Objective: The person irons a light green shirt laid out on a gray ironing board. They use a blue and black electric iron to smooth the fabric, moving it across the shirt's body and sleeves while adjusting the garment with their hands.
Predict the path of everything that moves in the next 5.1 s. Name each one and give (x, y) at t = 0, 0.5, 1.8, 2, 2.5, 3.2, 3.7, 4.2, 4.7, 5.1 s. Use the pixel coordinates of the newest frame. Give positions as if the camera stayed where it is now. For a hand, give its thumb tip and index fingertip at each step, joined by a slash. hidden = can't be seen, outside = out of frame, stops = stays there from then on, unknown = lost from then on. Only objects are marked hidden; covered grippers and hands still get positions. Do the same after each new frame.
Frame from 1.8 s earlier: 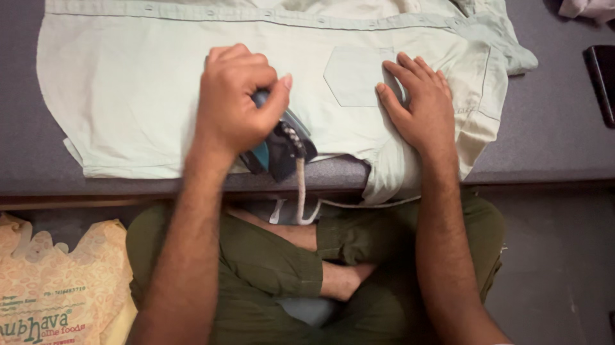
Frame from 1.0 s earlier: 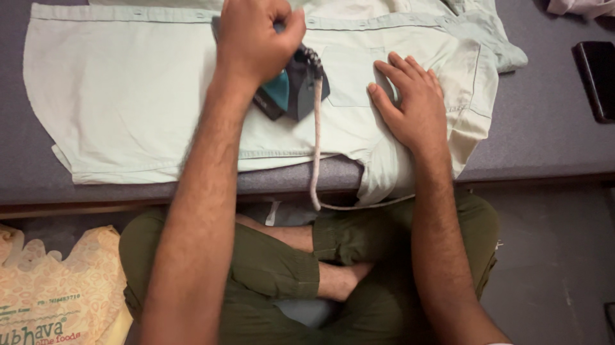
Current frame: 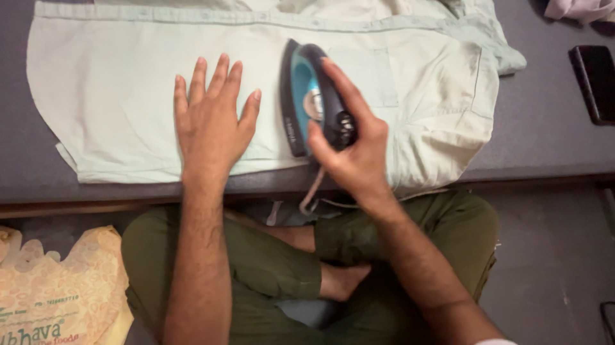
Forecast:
blue and black electric iron: (315, 99) (429, 72) (445, 86) (410, 87) (412, 87) (426, 87) (426, 87) (435, 92) (387, 98) (372, 99)
left hand: (256, 94)/(236, 65) (255, 94)/(236, 64) (256, 94)/(236, 63) (256, 95)/(238, 65) (257, 94)/(239, 64) (256, 94)/(238, 63) (255, 93)/(234, 58) (338, 140)/(319, 96) (324, 137)/(311, 92) (329, 138)/(310, 90)
right hand: (317, 125)/(330, 63) (439, 85)/(467, 28) (457, 102)/(486, 44) (421, 107)/(447, 50) (416, 97)/(446, 48) (480, 36)/(507, 38) (503, 56)/(523, 48) (451, 89)/(485, 51) (402, 102)/(422, 61) (387, 105)/(405, 63)

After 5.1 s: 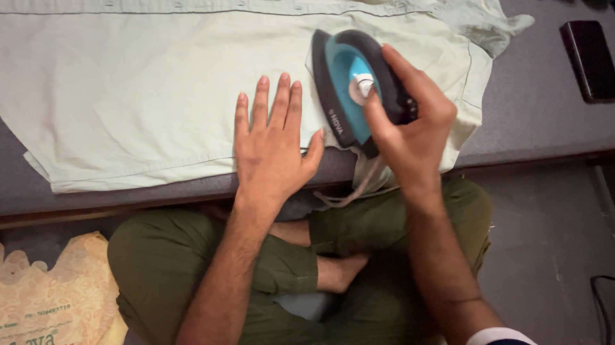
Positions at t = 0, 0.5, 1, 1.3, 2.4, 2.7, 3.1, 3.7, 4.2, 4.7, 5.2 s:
blue and black electric iron: (359, 89) (368, 82) (368, 81) (368, 80) (297, 77) (278, 79) (258, 99) (200, 91) (136, 91) (86, 119) (60, 69)
left hand: (318, 132)/(294, 83) (302, 91)/(306, 67) (316, 97)/(325, 71) (317, 105)/(327, 79) (254, 173)/(250, 165) (243, 172)/(236, 164) (133, 168)/(75, 158) (118, 176)/(47, 169) (119, 179)/(48, 169) stops
right hand: (375, 95)/(392, 49) (386, 83)/(400, 43) (386, 84)/(400, 44) (386, 85)/(400, 45) (311, 80)/(317, 35) (290, 86)/(291, 34) (280, 106)/(267, 54) (222, 100)/(182, 38) (163, 88)/(120, 38) (112, 122)/(36, 67) (71, 56)/(72, 29)

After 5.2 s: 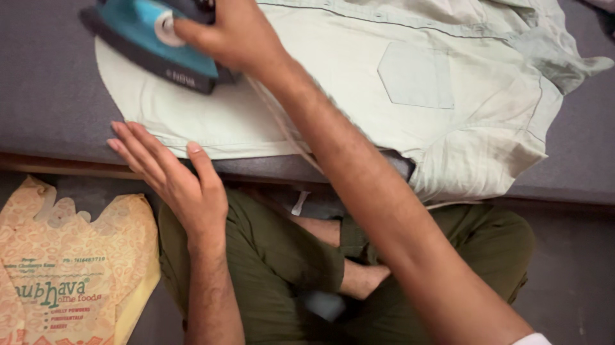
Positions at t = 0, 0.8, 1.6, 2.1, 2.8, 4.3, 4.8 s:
blue and black electric iron: (159, 34) (203, 101) (240, 68) (353, 77) (245, 76) (221, 41) (223, 113)
left hand: (192, 146)/(134, 125) (192, 145)/(133, 127) (191, 144)/(131, 122) (190, 146)/(131, 122) (190, 144)/(131, 122) outside unknown
right hand: (178, 23)/outside (233, 114)/(205, 49) (241, 67)/(242, 0) (376, 83)/(386, 26) (249, 81)/(249, 20) (230, 45)/outside (242, 123)/(220, 66)

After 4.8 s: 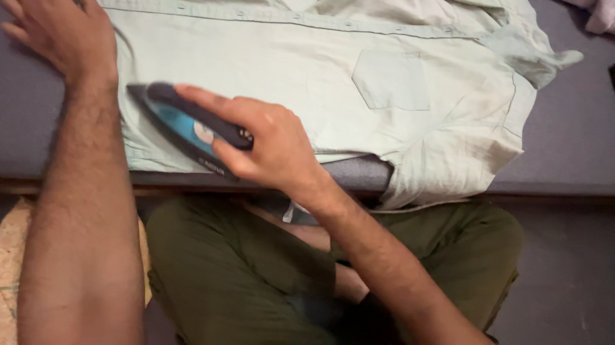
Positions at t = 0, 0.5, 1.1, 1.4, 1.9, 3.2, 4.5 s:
blue and black electric iron: (194, 129) (301, 78) (408, 81) (464, 89) (368, 120) (427, 98) (367, 90)
right hand: (214, 137)/(187, 85) (315, 77)/(314, 19) (432, 84)/(439, 32) (484, 92)/(500, 46) (391, 130)/(390, 77) (449, 101)/(462, 55) (437, 89)/(451, 64)

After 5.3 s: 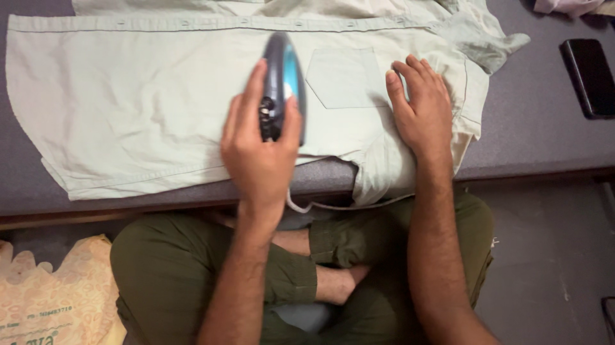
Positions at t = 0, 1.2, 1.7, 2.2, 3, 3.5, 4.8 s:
blue and black electric iron: (282, 94) (213, 103) (294, 120) (114, 105) (159, 108) (222, 75) (258, 93)
left hand: (286, 99)/(256, 64) (216, 116)/(184, 82) (292, 134)/(277, 92) (115, 126)/(62, 95) (158, 119)/(115, 90) (219, 76)/(188, 36) (256, 102)/(234, 66)

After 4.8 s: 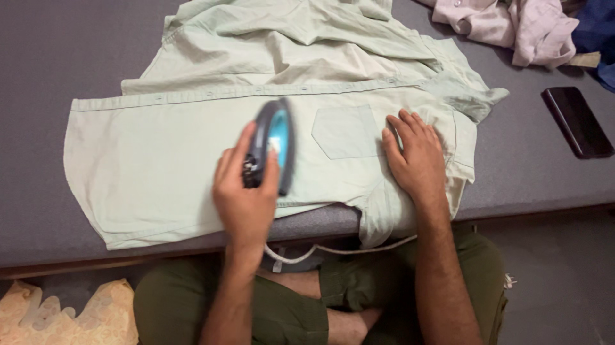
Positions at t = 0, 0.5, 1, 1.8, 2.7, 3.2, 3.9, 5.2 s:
blue and black electric iron: (271, 149) (284, 153) (195, 159) (167, 156) (341, 150) (436, 116) (438, 108) (436, 115)
light green shirt: (283, 115) (283, 115) (283, 115) (283, 115) (283, 115) (283, 115) (279, 123) (276, 138)
left hand: (269, 156)/(252, 128) (276, 156)/(269, 122) (181, 166)/(163, 137) (163, 164)/(135, 142) (331, 203)/(323, 149) (295, 112)/(291, 91) (304, 13)/(311, 1) (266, 87)/(248, 70)
right hand: (384, 134)/(391, 117) (379, 140)/(380, 113) (368, 150)/(368, 121) (368, 149)/(371, 121) (335, 182)/(369, 129) (422, 131)/(468, 93) (425, 127)/(467, 98) (459, 67)/(490, 35)

